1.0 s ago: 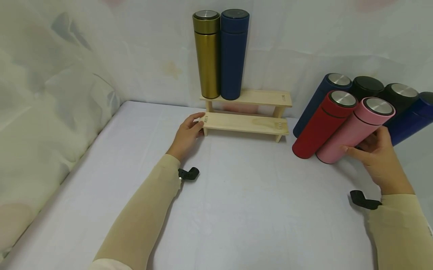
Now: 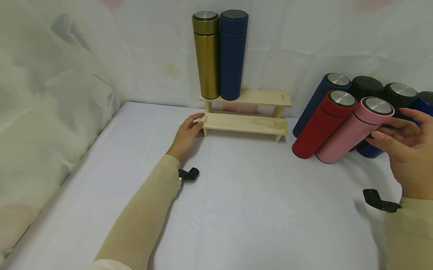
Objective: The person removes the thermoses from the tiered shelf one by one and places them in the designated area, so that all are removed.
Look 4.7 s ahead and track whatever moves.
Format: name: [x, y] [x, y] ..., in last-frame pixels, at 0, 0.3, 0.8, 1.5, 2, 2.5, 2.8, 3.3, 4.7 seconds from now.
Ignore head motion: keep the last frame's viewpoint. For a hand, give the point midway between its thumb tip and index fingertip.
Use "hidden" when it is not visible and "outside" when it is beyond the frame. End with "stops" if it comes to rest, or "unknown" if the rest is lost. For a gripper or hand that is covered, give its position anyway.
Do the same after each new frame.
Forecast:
right hand: [386, 121] [399, 117] [403, 115] [377, 120] [320, 127] [285, 120] [273, 108] [261, 91] unknown

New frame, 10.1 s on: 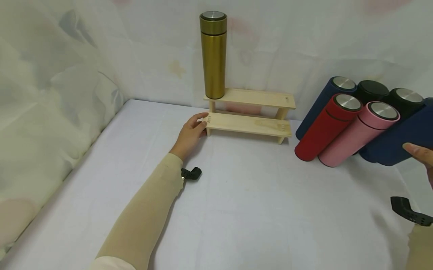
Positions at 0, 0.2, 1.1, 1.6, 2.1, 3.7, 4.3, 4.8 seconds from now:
navy blue thermos with dark lid: hidden [405, 136] [395, 140] [392, 143] [393, 143] [383, 148] stops

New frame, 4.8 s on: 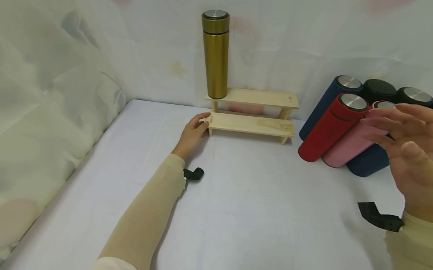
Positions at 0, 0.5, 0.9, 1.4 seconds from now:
right hand: [386, 125] [326, 121] [281, 112] [269, 87]

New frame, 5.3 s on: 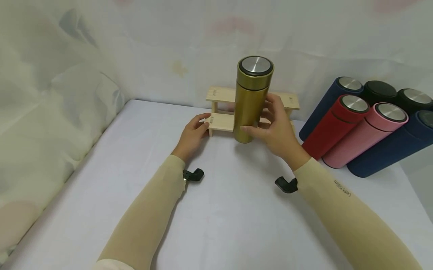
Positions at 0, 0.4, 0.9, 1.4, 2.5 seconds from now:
gold thermos: [250, 100] [267, 114] [288, 138] [320, 145] [339, 151]
right hand: [246, 109] [260, 124] [280, 146] [311, 153] [331, 157]

